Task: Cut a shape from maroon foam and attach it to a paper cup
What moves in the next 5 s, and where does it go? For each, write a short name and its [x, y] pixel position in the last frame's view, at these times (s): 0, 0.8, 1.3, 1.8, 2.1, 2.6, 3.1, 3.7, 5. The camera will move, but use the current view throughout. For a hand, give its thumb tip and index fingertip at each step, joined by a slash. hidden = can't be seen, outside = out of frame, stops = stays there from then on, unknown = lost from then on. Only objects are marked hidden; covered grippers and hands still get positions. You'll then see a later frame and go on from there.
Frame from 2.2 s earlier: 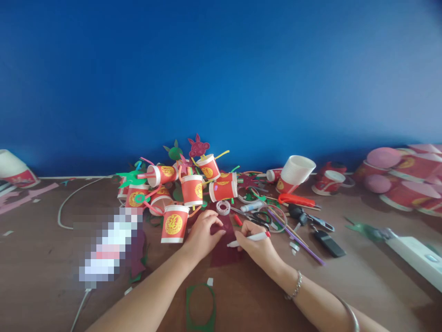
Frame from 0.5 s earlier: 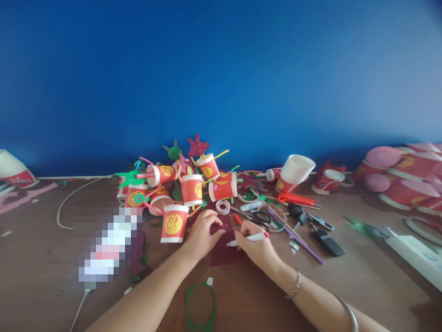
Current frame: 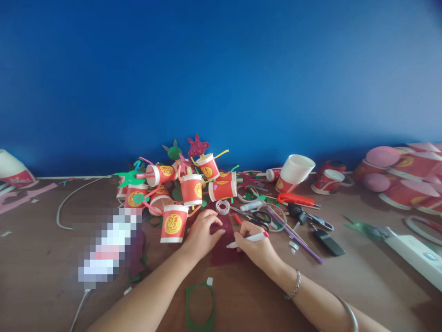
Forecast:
right hand: [236, 234]/[244, 241] [235, 233]/[243, 241] [238, 227]/[246, 238] [227, 238]/[235, 245] stops

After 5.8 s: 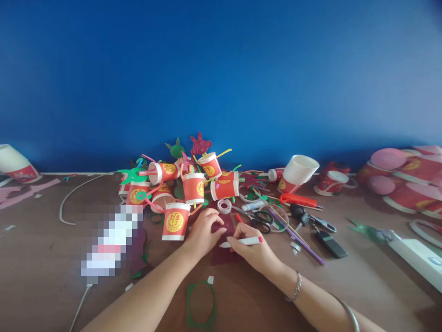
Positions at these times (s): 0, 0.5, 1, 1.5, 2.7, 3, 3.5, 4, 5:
white marker with red end: [242, 242] [242, 243] [249, 236] [243, 243] [249, 238] stops

